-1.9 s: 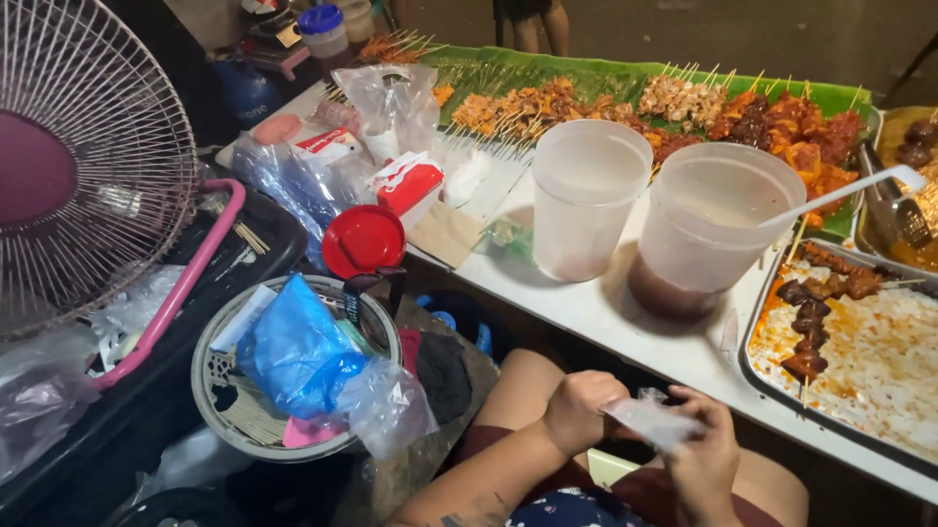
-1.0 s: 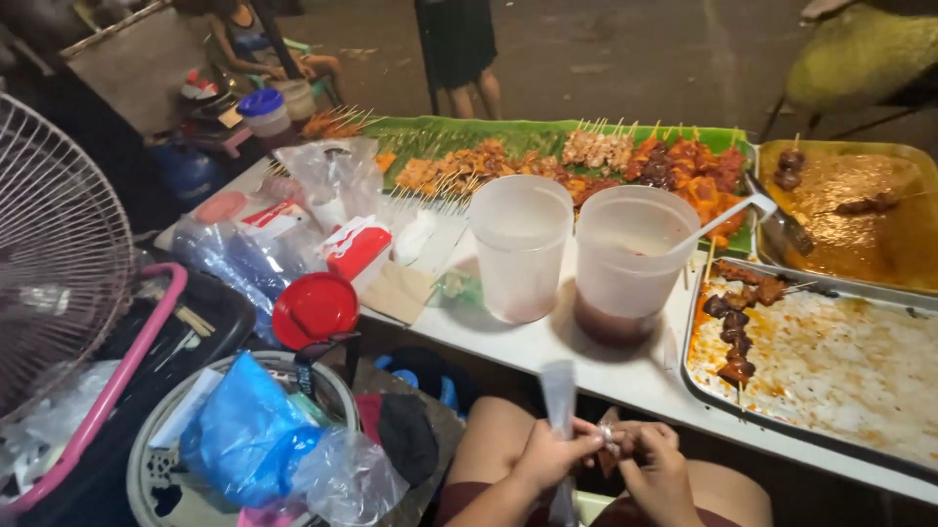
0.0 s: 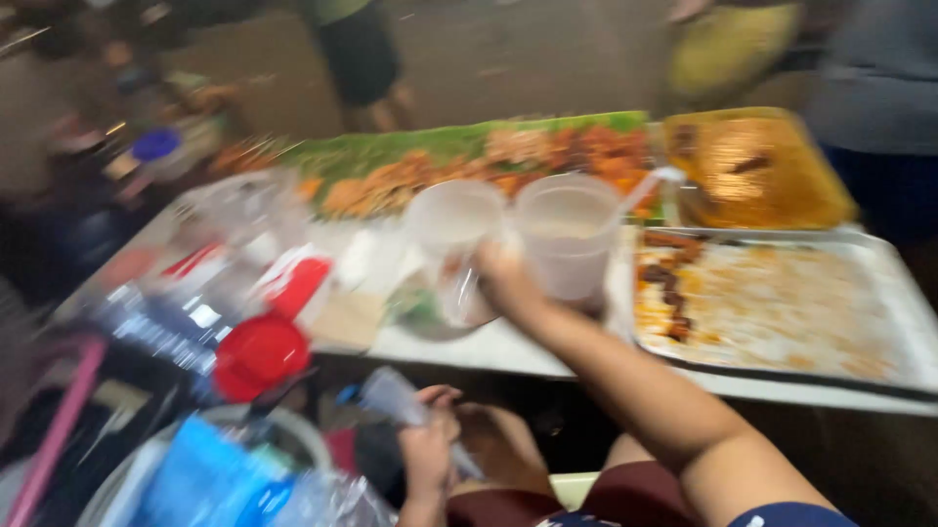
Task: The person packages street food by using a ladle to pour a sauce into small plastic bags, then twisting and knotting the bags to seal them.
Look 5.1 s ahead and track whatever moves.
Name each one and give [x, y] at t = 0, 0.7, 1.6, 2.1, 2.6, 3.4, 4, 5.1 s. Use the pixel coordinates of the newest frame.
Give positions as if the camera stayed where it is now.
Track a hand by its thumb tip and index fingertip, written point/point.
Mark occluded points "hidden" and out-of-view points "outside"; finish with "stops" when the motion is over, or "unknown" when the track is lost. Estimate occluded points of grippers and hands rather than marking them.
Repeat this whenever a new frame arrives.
white plastic ladle: [627, 205] [627, 205] [627, 205] [627, 205] [627, 205] [627, 205] [545, 202] [621, 121]
bundle of empty clear plastic bags: [418, 419] [474, 422] [523, 389] [520, 382] [513, 396] [466, 404] [429, 375] [490, 259]
small clear plastic sauce bag: hidden hidden [570, 420] [576, 394] [550, 403] [503, 399] [489, 400] [525, 246]
left hand: [444, 396]/[447, 392] [499, 403]/[497, 420] [573, 406]/[561, 380] [551, 386]/[545, 385] [559, 401]/[521, 363] [496, 389]/[483, 372] [496, 378]/[479, 354] [491, 223]/[493, 206]
right hand: [475, 251]/[456, 263] [476, 368]/[475, 360] [568, 427]/[567, 389] [591, 373]/[598, 367] [566, 395]/[560, 388] [604, 297]/[621, 282] [534, 211]/[529, 192] [625, 99]/[644, 83]

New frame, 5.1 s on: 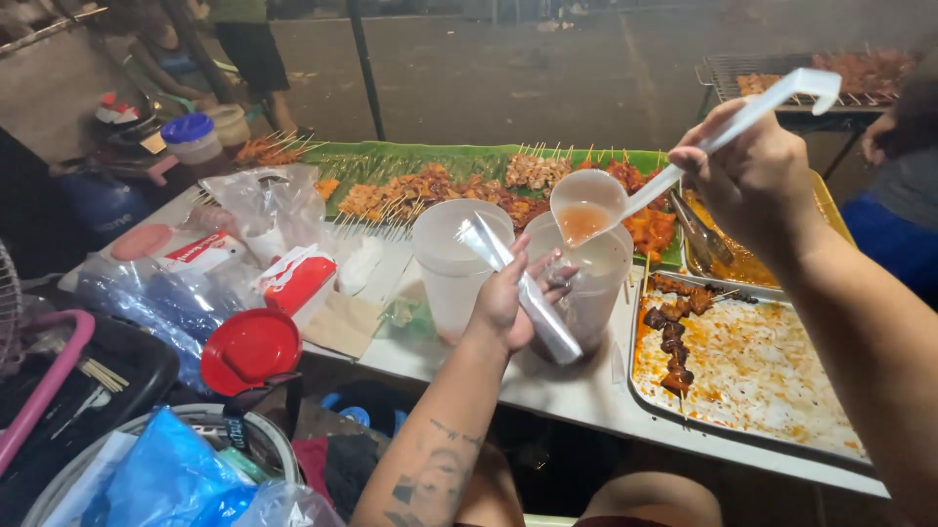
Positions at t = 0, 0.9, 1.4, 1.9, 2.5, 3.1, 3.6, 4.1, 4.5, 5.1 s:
white plastic ladle: [674, 173] [589, 271] stops
bundle of empty clear plastic bags: [517, 287] [505, 352] [536, 451] [536, 436] [534, 465] [561, 499] [555, 472] [523, 463] [556, 472] [545, 473]
small clear plastic sauce bag: [554, 278] [547, 350] [565, 456] [560, 465] [573, 478] [575, 519] [572, 501] [566, 457] [579, 483] [567, 478]
left hand: [524, 252]/[527, 234] [516, 323]/[520, 303] [562, 481]/[563, 447] [550, 462]/[546, 450] [552, 488]/[549, 482] [549, 514]/[560, 494] [561, 488]/[554, 485] [561, 478]/[559, 483] [550, 467]/[558, 458] [547, 472]/[547, 470]
right hand: [678, 151]/[699, 139] [650, 275]/[674, 251] [568, 449]/[565, 443] [564, 482]/[563, 478] [587, 482]/[575, 473] [571, 514]/[565, 517] [571, 472]/[569, 486] [564, 476]/[582, 484] [579, 482]/[572, 464] [556, 482]/[553, 481]

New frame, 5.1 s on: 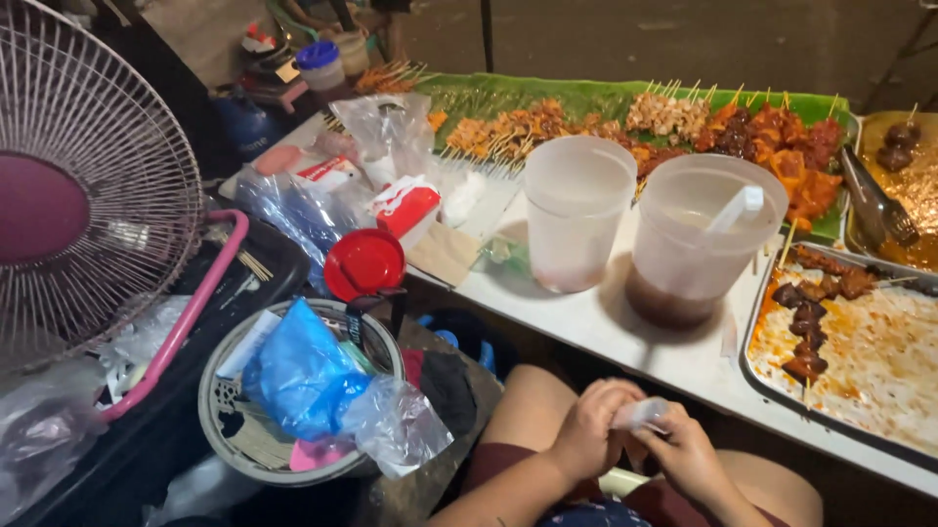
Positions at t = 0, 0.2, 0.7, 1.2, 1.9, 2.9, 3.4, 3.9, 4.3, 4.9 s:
bundle of empty clear plastic bags: [633, 416] [583, 383] [491, 363] [556, 383] [610, 440] [614, 419] [582, 396] [586, 404] [630, 400] [588, 399]
small clear plastic sauce bag: [652, 427] [609, 425] [569, 231] hidden hidden hidden hidden hidden hidden hidden
small clear plastic sauce bag: hidden hidden hidden hidden hidden [673, 461] [619, 428] [613, 428] [648, 430] [633, 439]
left hand: [637, 415]/[636, 414] [602, 390]/[610, 396] [520, 336]/[519, 330] [588, 371]/[588, 381] [650, 433]/[654, 419] [630, 409]/[625, 400] [597, 382]/[608, 376] [593, 383]/[612, 364] [652, 434]/[648, 409] [612, 419]/[606, 397]
right hand: [637, 431]/[633, 430] [605, 427]/[601, 423] [581, 217]/[555, 226] [571, 326]/[566, 323] [622, 425]/[633, 420] [686, 418]/[703, 391] [609, 440]/[611, 439] [619, 446]/[615, 443] [613, 464]/[650, 385] [642, 425]/[643, 413]

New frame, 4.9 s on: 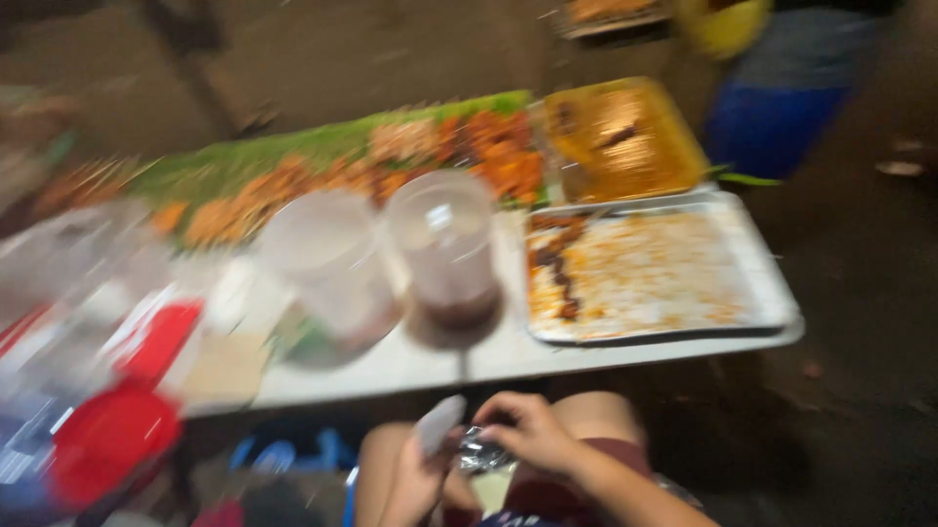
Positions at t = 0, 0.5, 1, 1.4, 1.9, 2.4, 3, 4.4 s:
white plastic ladle: [443, 234] [443, 234] [443, 234] [443, 234] [443, 234] [428, 177] [456, 172] [504, 150]
bundle of empty clear plastic bags: [437, 430] [411, 424] [428, 418] [428, 405] [421, 417] [393, 418] [390, 351] [396, 291]
small clear plastic sauce bag: [484, 446] [489, 434] [482, 407] [481, 419] [457, 414] [435, 412] [430, 334] [427, 264]
left hand: [462, 437]/[453, 417] [464, 434]/[459, 437] [455, 416]/[439, 397] [449, 419]/[453, 391] [455, 410]/[437, 390] [422, 405]/[413, 393] [406, 319]/[403, 312] [381, 258]/[386, 244]
right hand: [481, 432]/[478, 421] [489, 409]/[496, 407] [487, 404]/[485, 405] [480, 400]/[482, 404] [480, 388]/[464, 379] [432, 183]/[428, 163] [462, 162]/[468, 161] [525, 109]/[534, 101]

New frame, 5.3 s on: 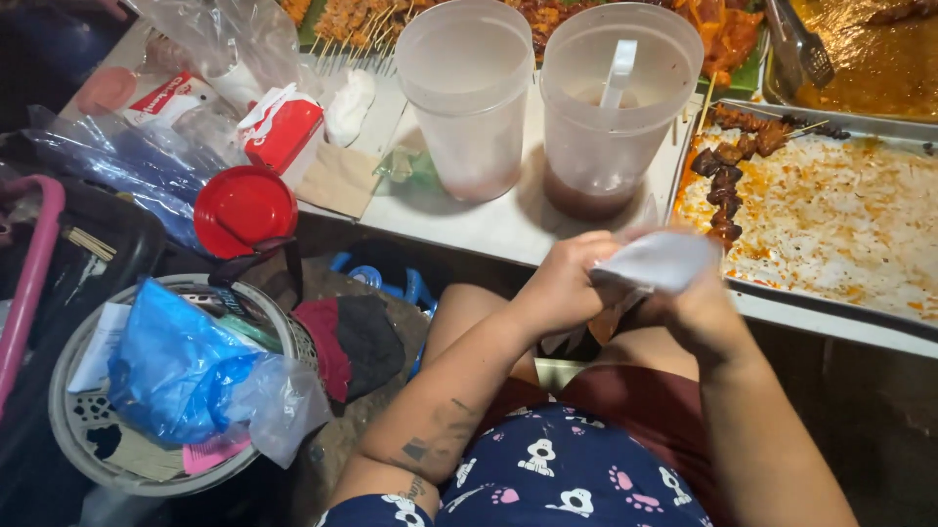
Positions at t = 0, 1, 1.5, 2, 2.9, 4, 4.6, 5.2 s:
bundle of empty clear plastic bags: [652, 263] [576, 338] [585, 363] [570, 320] [550, 304] [431, 311] [494, 299] [497, 296]
small clear plastic sauce bag: [623, 297] [614, 299] [614, 340] [605, 325] [593, 316] [483, 201] hidden hidden
left hand: [630, 293]/[642, 264] [587, 301]/[585, 300] [566, 337]/[608, 289] [583, 330]/[578, 284] [581, 310]/[569, 268] [446, 280]/[452, 272] [521, 280]/[511, 284] [546, 310]/[525, 306]
right hand: [621, 300]/[634, 246] [623, 301]/[613, 293] [611, 336]/[601, 342] [599, 320]/[599, 322] [601, 321]/[612, 302] [514, 189]/[516, 203] [509, 264]/[501, 245] [611, 317]/[613, 321]

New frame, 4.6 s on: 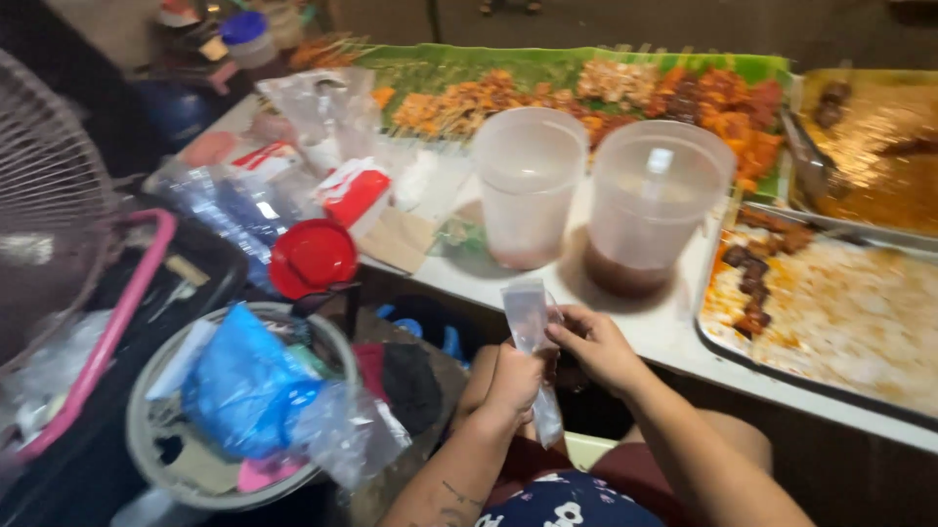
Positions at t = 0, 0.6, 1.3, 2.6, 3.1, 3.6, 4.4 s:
white plastic ladle: [652, 180] [652, 180] [652, 180] [652, 180] [652, 180] [638, 150] [767, 113]
bundle of empty clear plastic bags: [533, 359] [536, 356] [573, 373] hidden hidden [494, 327] [575, 247]
small clear plastic sauce bag: hidden [652, 402] [619, 419] [614, 357] [572, 352] [539, 349] [620, 238]
left hand: [561, 343]/[551, 346] [583, 376]/[562, 369] [601, 418]/[594, 409] unknown
right hand: [552, 327]/[544, 309] [647, 388]/[648, 392] [632, 392]/[647, 387] [625, 367]/[632, 368] [640, 202]/[691, 149] [638, 152]/[637, 132] [757, 90]/[790, 84]

